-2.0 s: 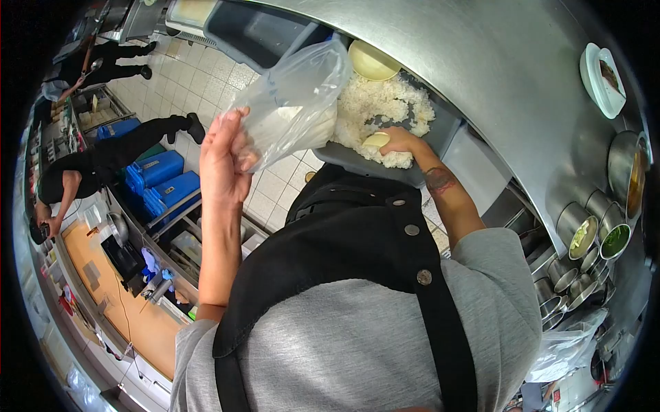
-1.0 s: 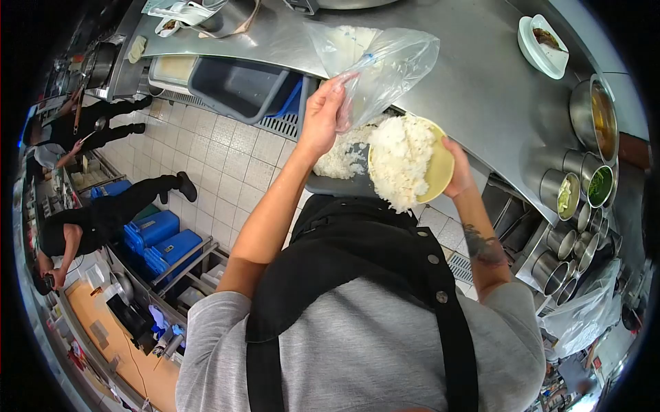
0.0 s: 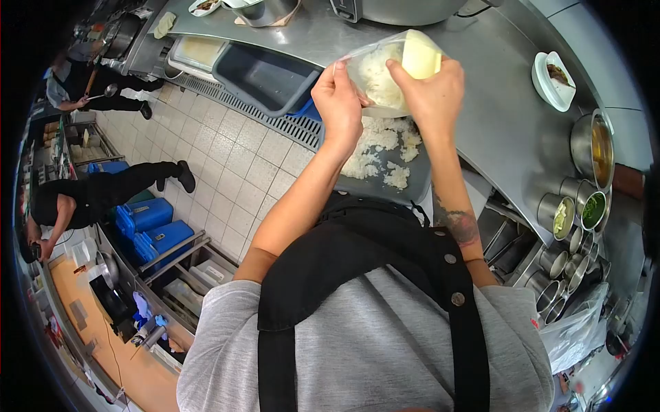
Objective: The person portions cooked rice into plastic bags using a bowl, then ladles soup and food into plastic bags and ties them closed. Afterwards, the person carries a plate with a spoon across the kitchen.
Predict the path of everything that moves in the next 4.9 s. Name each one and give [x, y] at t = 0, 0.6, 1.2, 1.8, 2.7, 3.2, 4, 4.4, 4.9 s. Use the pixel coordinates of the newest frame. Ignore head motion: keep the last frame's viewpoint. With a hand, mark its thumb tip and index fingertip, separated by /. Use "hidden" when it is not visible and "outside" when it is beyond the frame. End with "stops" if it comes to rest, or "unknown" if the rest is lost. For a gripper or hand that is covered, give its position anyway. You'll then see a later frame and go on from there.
clear plastic bag of rice: [377, 74] [400, 57] [402, 64] [403, 70] [377, 63] [396, 65] [394, 74] [398, 72] [402, 67]
pale yellow bowl: [421, 57] [407, 157] [375, 176] [406, 171] [418, 43] [383, 135] [355, 163] [383, 184] [424, 164]
left hand: [338, 63]/[356, 62] [353, 7]/[363, 20] [362, 15]/[370, 23] [366, 28]/[377, 36] [341, 26]/[359, 26] [351, 18]/[363, 24] [350, 25]/[360, 29] [355, 22]/[365, 28] [359, 29]/[368, 33]
right hand: [396, 66]/[438, 66] [415, 172]/[413, 144] [382, 186]/[380, 166] [418, 171]/[411, 158] [418, 74]/[445, 43] [388, 150]/[391, 126] [361, 176]/[359, 151] [391, 194]/[386, 179] [449, 168]/[437, 151]

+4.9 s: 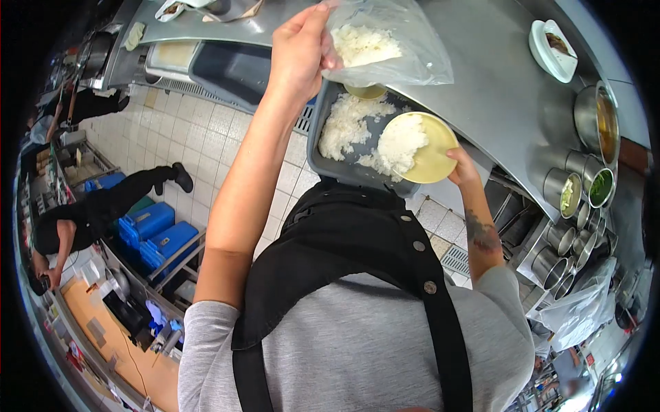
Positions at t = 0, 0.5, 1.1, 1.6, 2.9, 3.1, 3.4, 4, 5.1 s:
clear plastic bag of rice: [382, 46] [363, 47] [365, 15] [370, 40] [346, 26] [353, 22] [359, 21] [251, 250] outside
pale yellow bowl: [420, 147] [419, 30] [431, 128] [379, 157] outside [431, 105] [382, 156] [382, 156] hidden
left hand: [324, 9]/[337, 12] [315, 14]/[337, 13] outside outside outside outside outside [174, 307]/[179, 294] [291, 406]/[290, 409]
right hand: [448, 151]/[433, 132] [433, 58]/[455, 32] [449, 149]/[450, 116] [380, 168]/[389, 154] [431, 30]/outside [444, 154]/[463, 99] [385, 143]/[401, 111] [252, 182]/[243, 175] outside

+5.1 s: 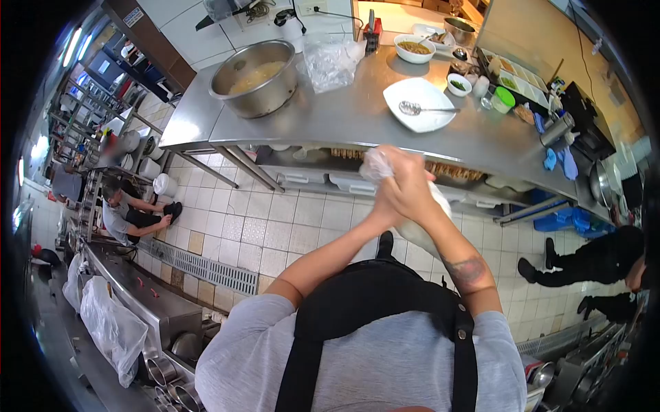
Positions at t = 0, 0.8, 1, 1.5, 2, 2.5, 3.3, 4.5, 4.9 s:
clear plastic bag of rice: [415, 211] [341, 102] [337, 107] [343, 110] [354, 98] [345, 114] [354, 100] [342, 92] [347, 82]
clear plastic bag with blue print: [332, 68] [332, 68] [332, 68] [307, 79] [304, 107] [309, 115] [380, 75] [374, 86] [373, 77]
left hand: [422, 197]/[420, 179] [367, 91]/[366, 90] [370, 97]/[369, 96] [358, 99]/[360, 97] [349, 73]/[348, 79] [351, 74]/[348, 73] [358, 72]/[357, 71] [358, 71]/[358, 66] [354, 68]/[351, 67]
right hand: [389, 173]/[376, 162] [367, 75]/[368, 78] [345, 94]/[344, 97] [335, 76]/[334, 64] [357, 70]/[360, 73] [306, 103]/[298, 108] [363, 75]/[352, 73] [359, 62]/[358, 63] [363, 52]/[362, 54]

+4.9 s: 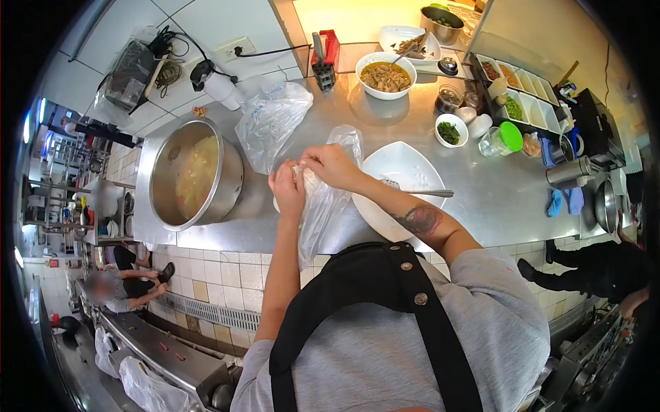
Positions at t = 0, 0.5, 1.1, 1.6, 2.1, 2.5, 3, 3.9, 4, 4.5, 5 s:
clear plastic bag with blue print: [328, 196] [373, 145] [426, 227] [482, 289] [529, 219] [510, 174] [472, 220] [513, 262] [515, 258] [513, 261] [523, 250]
light blue cloth: [555, 203] [555, 203] [555, 203] [556, 203] [523, 251] [538, 187] stops
left hand: [300, 171]/[296, 170] [266, 152]/[257, 151] [397, 195]/[395, 196] [463, 274]/[463, 264] [522, 207]/[524, 208] [503, 197]/[502, 187] [428, 225]/[427, 215] [515, 237]/[506, 232] [514, 238]/[508, 232] [507, 242]/[506, 230] [530, 234]/[528, 235]
right hand: [305, 162]/[305, 161] [423, 141]/[421, 134] [420, 251]/[415, 246] [554, 214]/[559, 212] [542, 246]/[537, 245] [554, 209]/[534, 217] [521, 215]/[518, 217] [544, 254]/[552, 232] [535, 246]/[536, 232] [532, 250]/[534, 247] [524, 244]/[534, 249]

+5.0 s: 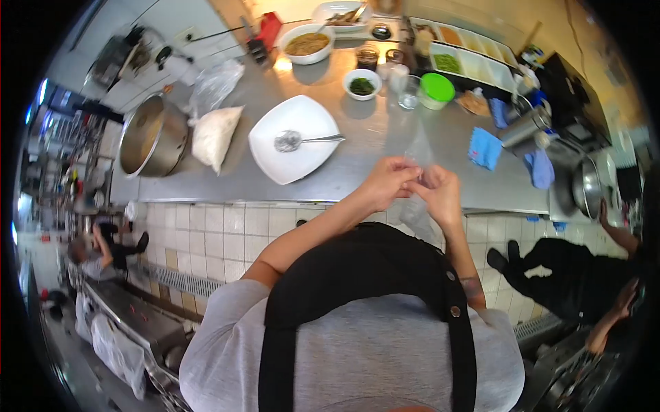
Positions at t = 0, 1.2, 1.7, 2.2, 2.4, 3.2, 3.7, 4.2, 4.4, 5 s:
clear plastic bag with blue print: [418, 191] [251, 71] [266, 78] [273, 76] [268, 77] [266, 93] [267, 89] [275, 87] [275, 89] [264, 89]
small metal spoon: [322, 29] [322, 29] [320, 31] [316, 26] [316, 40] [311, 47] [311, 47] [309, 49] [306, 46] [311, 51]
left hand: [418, 166]/[422, 171] [236, 77]/[231, 83] [245, 84]/[245, 95] [251, 83]/[251, 93] [248, 85]/[248, 94] [237, 93]/[240, 92] [250, 91]/[251, 97] [251, 90]/[253, 96] [250, 92]/[253, 97] [241, 89]/[246, 92]
right hand: [412, 179]/[430, 187] [270, 61]/[263, 54] [323, 25]/[328, 23] [324, 19]/[327, 19] [322, 36]/[326, 37] [282, 101]/[275, 86] [275, 70]/[268, 65] [311, 45]/[316, 47] [310, 42]/[315, 43] [314, 50]/[316, 46]

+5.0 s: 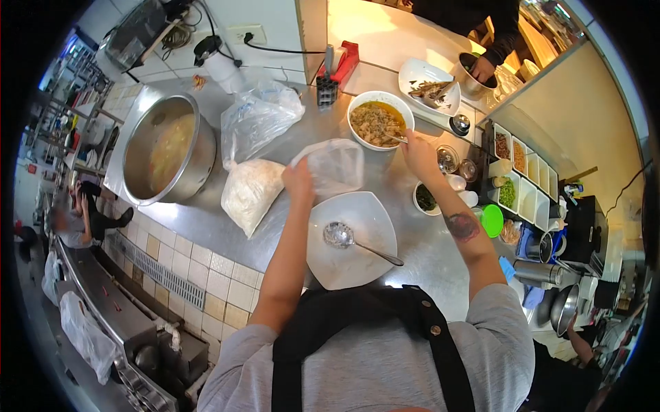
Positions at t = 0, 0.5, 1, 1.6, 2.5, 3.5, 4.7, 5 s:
clear plastic bag with blue print: [332, 167] [234, 244] [388, 307] [223, 234] [169, 317] [121, 293] [107, 166] [121, 161]
metal ladle: hidden hidden hidden [436, 94] [452, 90] [165, 149] [150, 175] [130, 145]
left hand: [305, 157]/[308, 160] [246, 297]/[200, 291] [397, 342]/[401, 378] [228, 248]/[221, 236] [156, 313]/[148, 312] [107, 297]/[111, 297] [100, 173]/[99, 167] [110, 161]/[112, 158]
right hand: [403, 143]/[407, 137] [433, 216]/[442, 206] [463, 158]/[463, 154] [458, 91]/[457, 90] [473, 120]/[473, 118] [164, 137]/[166, 135] [153, 153]/[159, 149] [127, 120]/[136, 115]

